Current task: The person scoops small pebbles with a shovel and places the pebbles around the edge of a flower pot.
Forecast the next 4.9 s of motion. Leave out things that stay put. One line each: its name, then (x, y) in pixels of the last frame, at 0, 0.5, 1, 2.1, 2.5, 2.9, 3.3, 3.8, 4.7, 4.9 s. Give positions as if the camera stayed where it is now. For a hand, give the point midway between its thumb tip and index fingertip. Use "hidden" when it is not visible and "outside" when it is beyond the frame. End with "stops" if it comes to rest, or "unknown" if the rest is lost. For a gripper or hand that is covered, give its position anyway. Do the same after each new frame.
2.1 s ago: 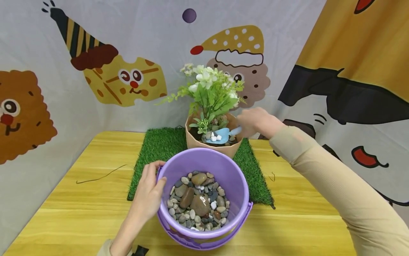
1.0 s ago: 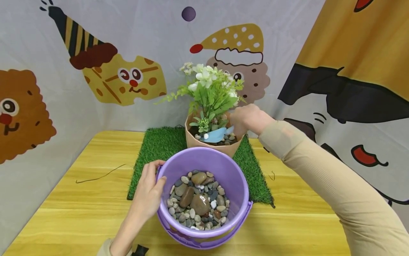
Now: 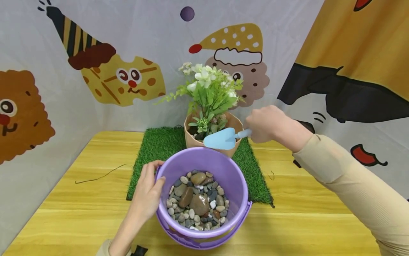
light blue toy shovel: (224, 139) (212, 171) (219, 181) (201, 201) (201, 195) (210, 179) (220, 161) (230, 138) (219, 135) (219, 133)
large flat brown stone: (199, 204) (199, 204) (199, 204) (189, 216) (188, 210) (193, 190) (204, 167) (214, 139) (205, 137) (203, 137)
right hand: (258, 133) (241, 158) (235, 163) (217, 181) (220, 177) (233, 163) (246, 151) (256, 136) (239, 132) (238, 130)

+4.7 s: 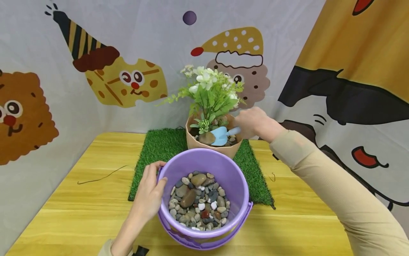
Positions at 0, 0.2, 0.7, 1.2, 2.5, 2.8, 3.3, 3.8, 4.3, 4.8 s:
light blue toy shovel: (220, 136) (220, 135) (224, 132) (227, 133) (210, 187) (202, 197) (195, 204) (198, 195) (205, 187) (214, 174)
oblong brown stone: (189, 198) (189, 198) (189, 198) (189, 198) (189, 198) (193, 210) (187, 216) (191, 209) (192, 196) (200, 179)
right hand: (240, 133) (239, 132) (252, 126) (260, 130) (229, 171) (221, 181) (218, 192) (222, 182) (232, 176) (238, 166)

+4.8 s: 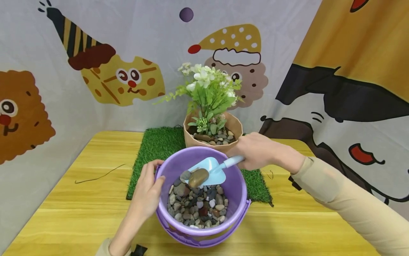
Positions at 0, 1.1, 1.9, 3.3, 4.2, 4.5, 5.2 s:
light blue toy shovel: (212, 172) (226, 137) (218, 136) (216, 131) (213, 162) (208, 181) (201, 195)
oblong brown stone: (198, 178) (212, 137) (205, 134) (202, 137) stops
right hand: (235, 164) (254, 138) (240, 139) (244, 136) (245, 157) (232, 170) (218, 179)

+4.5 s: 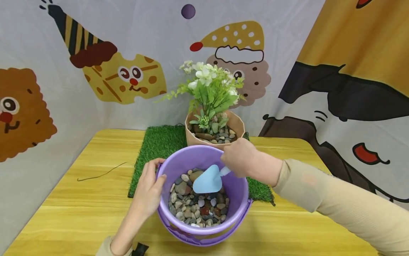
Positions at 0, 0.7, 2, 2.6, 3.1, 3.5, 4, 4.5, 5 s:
light blue toy shovel: (210, 181) (202, 194) (195, 202) (192, 198) (191, 193) (199, 187) (216, 165) (242, 134) (254, 119)
scoop of grey and tan pebbles: hidden hidden hidden (178, 203) (180, 200) (188, 194) (205, 168) (231, 132) (244, 117)
right hand: (234, 169) (220, 179) (214, 185) (214, 184) (214, 179) (223, 173) (243, 161) (271, 139) (280, 124)

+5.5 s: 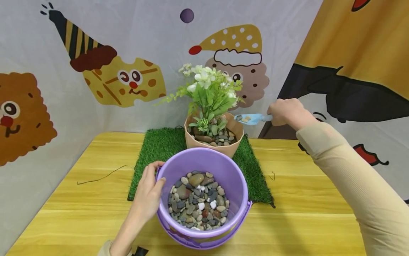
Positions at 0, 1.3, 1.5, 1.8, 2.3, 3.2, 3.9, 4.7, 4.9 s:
light blue toy shovel: (252, 119) (249, 118) (250, 121) (238, 139) (223, 176) hidden (200, 212) (191, 205) (190, 199)
scoop of white and mixed pebbles: hidden hidden hidden hidden hidden hidden (180, 217) (173, 202) (174, 196)
right hand: (279, 120) (277, 115) (278, 123) (273, 138) (250, 157) unknown

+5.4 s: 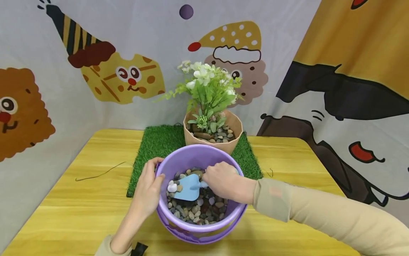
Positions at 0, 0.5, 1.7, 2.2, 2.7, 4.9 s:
light blue toy shovel: (190, 188) (190, 191) (217, 157) (225, 141) (219, 126) hidden
scoop of white and mixed pebbles: (174, 187) (173, 197) (199, 156) (209, 136) (205, 119) hidden
right hand: (213, 181) (213, 181) (235, 156) (250, 145) (241, 135) unknown

